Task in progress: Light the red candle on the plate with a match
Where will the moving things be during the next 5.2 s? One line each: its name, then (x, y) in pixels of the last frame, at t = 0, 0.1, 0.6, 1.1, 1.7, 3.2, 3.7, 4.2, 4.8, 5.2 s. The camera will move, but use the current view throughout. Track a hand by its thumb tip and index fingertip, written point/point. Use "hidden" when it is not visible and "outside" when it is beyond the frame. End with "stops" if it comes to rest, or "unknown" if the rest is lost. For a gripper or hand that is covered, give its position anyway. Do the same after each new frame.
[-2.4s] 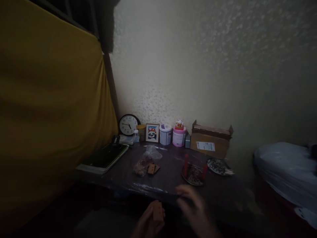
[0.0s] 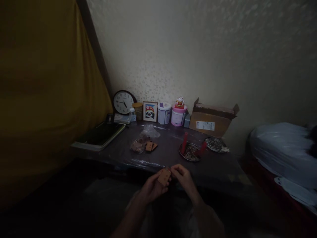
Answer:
small brown matchbox: (164, 177) (165, 178) (164, 181) (163, 183) (163, 187) (159, 179) (159, 180) (160, 178) (162, 176) (162, 177)
left hand: (162, 172)/(169, 172) (162, 173)/(169, 172) (161, 174)/(169, 174) (161, 176)/(168, 177) (162, 187)/(166, 178) (156, 174)/(161, 169) (158, 171)/(163, 174) (157, 172)/(163, 173) (162, 174)/(165, 168) (162, 177)/(164, 168)
right hand: (171, 169)/(171, 171) (170, 170)/(171, 171) (170, 174)/(167, 175) (170, 177)/(168, 181) (170, 178)/(169, 184) (171, 177)/(171, 179) (167, 179)/(167, 181) (159, 185)/(161, 188) (166, 178)/(168, 181) (167, 178)/(169, 180)

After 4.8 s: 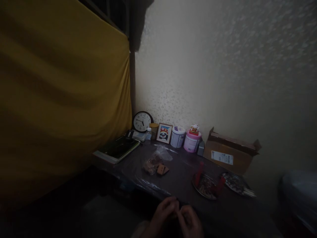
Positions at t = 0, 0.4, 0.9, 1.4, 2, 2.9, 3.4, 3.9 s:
small brown matchbox: (173, 209) (174, 209) (177, 216) (177, 216) (176, 216) (177, 223) (178, 228) hidden
wooden matchstick: hidden hidden (189, 206) (190, 205) (191, 207) hidden hidden (187, 224)
left hand: (173, 205)/(176, 200) (174, 209)/(176, 200) (175, 215)/(178, 207) (174, 218)/(178, 210) (173, 218)/(177, 210) unknown
right hand: (177, 212)/(179, 217) (178, 212)/(180, 217) (186, 209)/(187, 216) (188, 209)/(190, 199) (189, 210)/(190, 200) unknown

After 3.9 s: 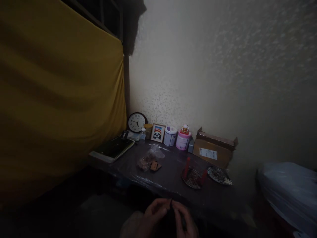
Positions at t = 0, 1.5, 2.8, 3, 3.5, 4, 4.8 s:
small brown matchbox: hidden (169, 194) (167, 187) (167, 187) (169, 186) (166, 187) (165, 188)
wooden matchstick: (172, 205) (174, 192) (185, 181) (182, 184) (174, 185) (182, 183) (185, 181)
right hand: (176, 210)/(173, 206) (179, 200)/(176, 197) (187, 186)/(185, 184) (185, 187)/(183, 185) (179, 190)/(176, 190) (185, 186)/(184, 186) (190, 185)/(188, 184)

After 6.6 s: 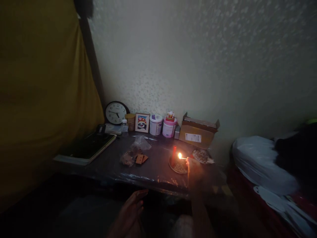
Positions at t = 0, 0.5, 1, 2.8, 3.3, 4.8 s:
wooden matchstick: (183, 159) (184, 156) (183, 151) hidden (179, 147) (182, 145)

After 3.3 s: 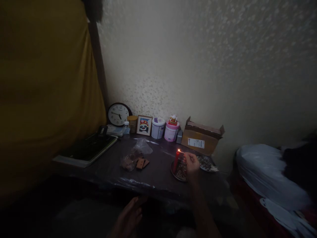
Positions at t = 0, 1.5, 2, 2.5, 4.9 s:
wooden matchstick: (182, 153) (186, 151) (207, 163) (225, 174) hidden
left hand: (132, 203)/(138, 195) (132, 205)/(137, 197) (133, 204)/(138, 195) (136, 206)/(139, 196) (143, 203)/(146, 195)

